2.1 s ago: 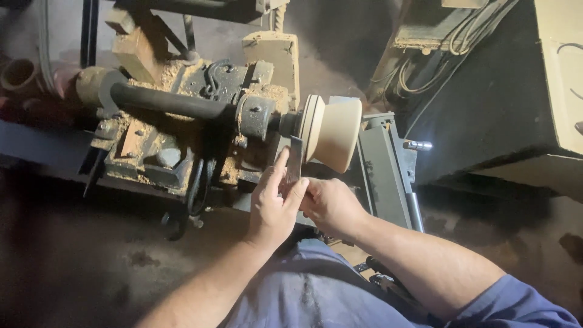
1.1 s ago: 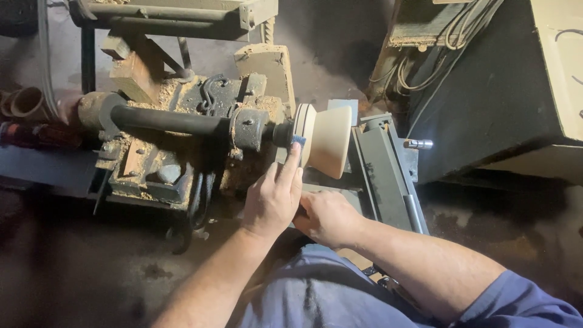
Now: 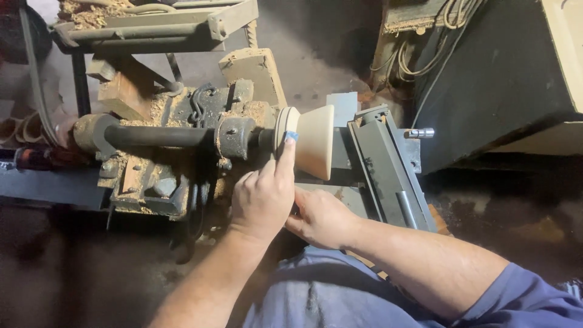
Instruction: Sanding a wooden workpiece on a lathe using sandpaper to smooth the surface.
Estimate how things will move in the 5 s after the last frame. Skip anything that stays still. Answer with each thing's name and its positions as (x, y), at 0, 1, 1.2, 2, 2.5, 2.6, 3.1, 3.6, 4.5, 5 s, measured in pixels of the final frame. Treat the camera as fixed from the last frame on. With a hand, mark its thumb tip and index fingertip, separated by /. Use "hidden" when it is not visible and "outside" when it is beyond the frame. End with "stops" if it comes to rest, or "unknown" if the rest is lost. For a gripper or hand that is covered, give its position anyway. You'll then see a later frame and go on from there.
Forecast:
blue sandpaper strip: (291, 138) (291, 154) (303, 158) (284, 144) (271, 154) (268, 155) (262, 164) (290, 148) (295, 147) (298, 142)
left hand: (286, 165)/(290, 140) (283, 187)/(284, 149) (297, 196)/(290, 158) (277, 191)/(286, 156) (266, 185)/(270, 154) (263, 183)/(267, 154) (255, 184)/(259, 158) (287, 191)/(288, 167) (290, 186)/(289, 158) (294, 180)/(293, 153)
right hand: (282, 219)/(293, 213) (299, 187)/(302, 167) (302, 169)/(295, 156) (281, 130)/(279, 123) (270, 133)/(264, 121) (270, 131)/(262, 124) (264, 132)/(261, 127) (290, 138)/(291, 132) (290, 137)/(294, 129) (296, 129)/(296, 122)

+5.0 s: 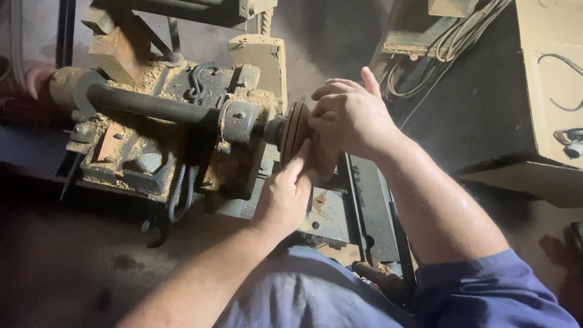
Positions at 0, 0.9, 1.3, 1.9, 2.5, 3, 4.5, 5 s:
blue sandpaper strip: (312, 136) (320, 133) (314, 130) (336, 134) (348, 143) (348, 142) (337, 182) (337, 191)
left hand: (304, 173)/(306, 146) (312, 170)/(314, 145) (308, 166)/(307, 138) (325, 174)/(332, 142) (333, 181)/(353, 156) (333, 177)/(352, 147) (326, 229)/(321, 235) (322, 237)/(322, 235)
right hand: (312, 123)/(313, 116) (319, 120)/(323, 114) (313, 118)/(315, 112) (339, 127)/(341, 120) (346, 135)/(352, 126) (345, 129)/(351, 125) (335, 204)/(339, 176) (334, 202)/(338, 174)

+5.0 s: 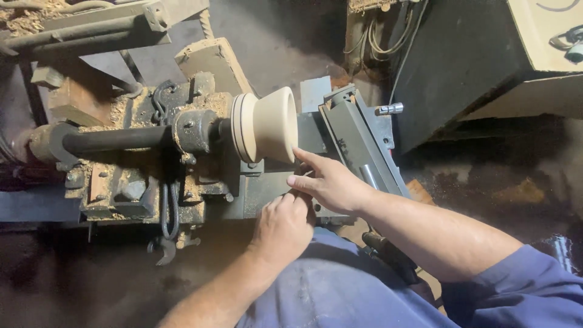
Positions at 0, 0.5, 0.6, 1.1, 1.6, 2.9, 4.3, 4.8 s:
blue sandpaper strip: (300, 168) (298, 157) (297, 158) hidden hidden (301, 119) (230, 204) (246, 198)
left hand: (299, 216)/(300, 214) (321, 233)/(324, 210) (312, 233)/(319, 216) (300, 227)/(308, 209) (303, 227)/(311, 230) (284, 250)/(289, 258) (180, 316)/(197, 301) (173, 316)/(192, 296)
right hand: (288, 180)/(296, 151) (311, 165)/(287, 163) (313, 158)/(286, 154) (301, 142)/(307, 147) (298, 139)/(307, 145) (336, 133)/(332, 128) (246, 205)/(251, 201) (257, 210)/(263, 190)

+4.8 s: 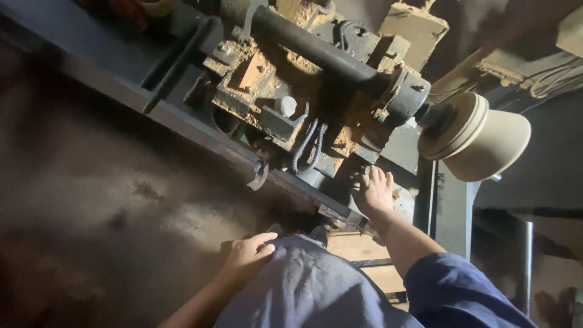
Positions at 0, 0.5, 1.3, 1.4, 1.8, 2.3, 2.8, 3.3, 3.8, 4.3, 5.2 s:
reddish-brown sandpaper strip: (226, 123) (226, 123) (228, 120) (228, 123) (199, 145) (327, 235) (400, 231) (499, 130) (496, 130) (498, 128) (482, 130)
left hand: (272, 248)/(277, 236) (260, 241)/(267, 225) (238, 135)/(233, 134) (230, 132)/(230, 141) (199, 192)/(212, 201) (281, 271)/(258, 278) (359, 247)/(373, 213) (461, 167)/(477, 143) (459, 165)/(471, 142) (459, 166)/(470, 140) (462, 171)/(467, 133)
right hand: (352, 190)/(363, 175) (342, 210)/(346, 189) (371, 292)/(371, 293) (368, 300)/(369, 303) (345, 249)/(342, 230) (335, 221)/(325, 231) (414, 211)/(422, 205) (477, 137)/(507, 105) (472, 136)/(496, 109) (474, 134)/(500, 105) (470, 126)/(490, 99)

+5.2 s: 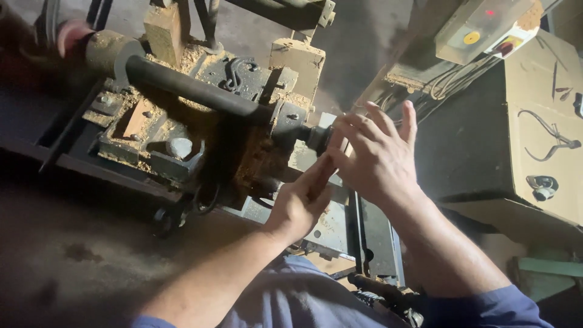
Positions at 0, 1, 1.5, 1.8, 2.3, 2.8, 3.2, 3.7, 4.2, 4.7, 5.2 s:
reddish-brown sandpaper strip: (332, 155) (357, 144) (358, 146) (359, 149) (358, 161) (366, 160) (363, 163) (375, 166) (372, 165) (362, 162) (379, 163)
left hand: (330, 193)/(329, 156) (339, 192)/(359, 156) (343, 189)/(364, 155) (350, 189)/(365, 156) (347, 203)/(345, 187) (360, 199)/(359, 166) (355, 204)/(357, 168) (364, 208)/(372, 165) (359, 209)/(374, 167) (355, 204)/(357, 160) (365, 207)/(376, 165)
right hand: (330, 150)/(336, 125) (358, 141)/(369, 122) (361, 141)/(364, 123) (360, 140)/(364, 125) (365, 147)/(376, 134) (365, 150)/(371, 133) (359, 154)/(362, 138) (378, 149)/(379, 143) (377, 153)/(376, 143) (368, 147)/(364, 140) (382, 153)/(381, 142)

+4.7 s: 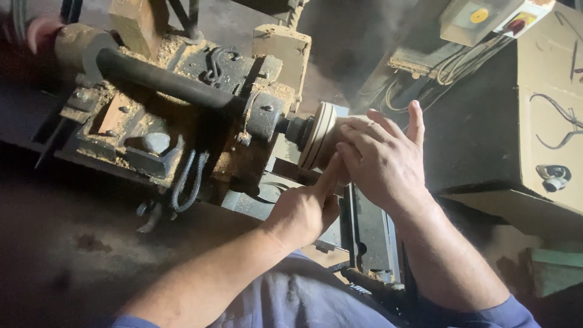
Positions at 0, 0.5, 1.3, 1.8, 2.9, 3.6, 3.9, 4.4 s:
reddish-brown sandpaper strip: (341, 157) (359, 158) (357, 155) (375, 148) (375, 164) (363, 184) (363, 187) (350, 203)
left hand: (336, 200)/(336, 154) (345, 203)/(354, 159) (347, 200)/(355, 155) (350, 204)/(365, 172) (342, 211)/(370, 187) (334, 220)/(359, 197) (334, 225)/(363, 201) (316, 239)/(339, 217)
right hand: (344, 141)/(341, 133) (360, 147)/(360, 135) (360, 141)/(362, 133) (368, 154)/(379, 139) (382, 165)/(382, 152) (374, 174)/(370, 173) (368, 179)/(370, 178) (362, 203)/(356, 184)

